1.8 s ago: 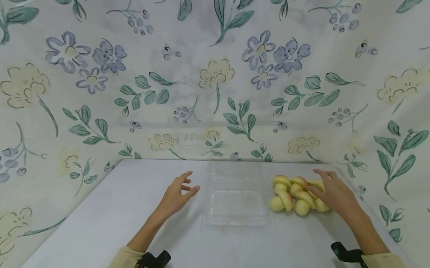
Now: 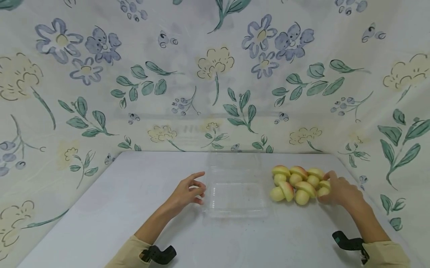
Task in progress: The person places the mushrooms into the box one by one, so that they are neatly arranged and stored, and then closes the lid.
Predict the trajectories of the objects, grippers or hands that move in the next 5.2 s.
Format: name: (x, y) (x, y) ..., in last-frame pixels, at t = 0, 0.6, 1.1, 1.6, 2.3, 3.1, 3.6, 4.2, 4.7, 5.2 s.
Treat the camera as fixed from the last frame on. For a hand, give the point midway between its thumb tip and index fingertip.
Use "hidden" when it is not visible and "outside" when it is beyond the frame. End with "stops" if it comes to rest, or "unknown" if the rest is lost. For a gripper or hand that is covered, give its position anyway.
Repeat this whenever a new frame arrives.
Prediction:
yellow toy mushroom: (325, 191) (325, 191) (324, 190) (326, 186) (324, 177) (309, 174) (286, 172) (264, 170) (245, 172) (228, 180)
right hand: (311, 187) (312, 188) (311, 188) (313, 184) (309, 175) (293, 172) (272, 170) (249, 170) (230, 172) (214, 179)

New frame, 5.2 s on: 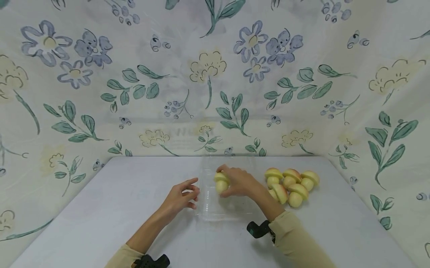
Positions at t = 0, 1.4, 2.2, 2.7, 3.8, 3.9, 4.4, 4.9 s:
yellow toy mushroom: (222, 183) (211, 189) stops
right hand: (208, 183) (200, 186) (215, 184) (241, 181) (278, 184) (278, 185) (280, 189) (280, 195)

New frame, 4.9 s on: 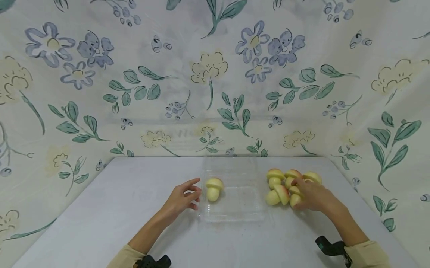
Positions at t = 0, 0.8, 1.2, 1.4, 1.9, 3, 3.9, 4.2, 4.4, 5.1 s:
yellow toy mushroom: (296, 197) (296, 197) (296, 194) (297, 192) (296, 187) (277, 178) (249, 179) (241, 182) (237, 183) (230, 187)
right hand: (281, 196) (281, 196) (281, 190) (281, 188) (281, 186) (263, 177) (234, 178) (226, 181) (222, 183) (217, 186)

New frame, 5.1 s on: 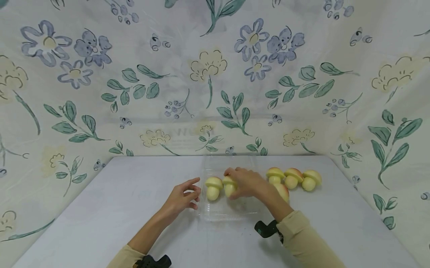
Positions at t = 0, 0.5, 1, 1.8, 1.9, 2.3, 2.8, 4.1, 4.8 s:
right hand: (216, 186) (216, 186) (216, 185) (227, 183) (229, 183) (242, 182) (258, 184) (266, 192) (265, 195)

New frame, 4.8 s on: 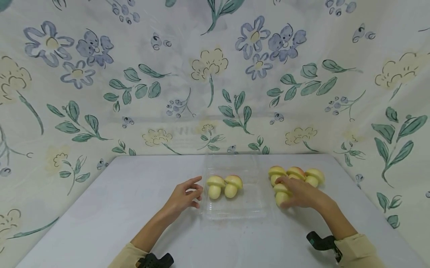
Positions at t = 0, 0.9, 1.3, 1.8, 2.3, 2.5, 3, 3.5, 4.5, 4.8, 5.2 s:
yellow toy mushroom: (282, 195) (283, 194) (282, 191) (283, 188) (281, 184) (278, 184) (270, 181) (261, 181) (251, 184) (249, 186) (249, 187)
right hand: (266, 194) (267, 192) (267, 189) (268, 186) (265, 183) (262, 183) (254, 180) (246, 181) (236, 182) stops

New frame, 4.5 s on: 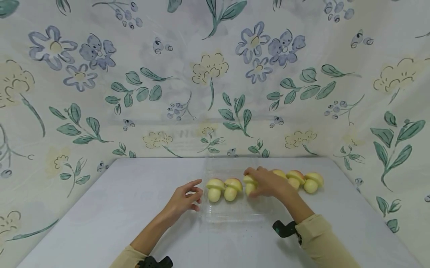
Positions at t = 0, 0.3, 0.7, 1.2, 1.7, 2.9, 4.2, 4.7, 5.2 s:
right hand: (236, 184) (235, 186) (234, 184) (237, 182) (249, 179) (275, 178) (295, 178) (300, 181) (301, 181)

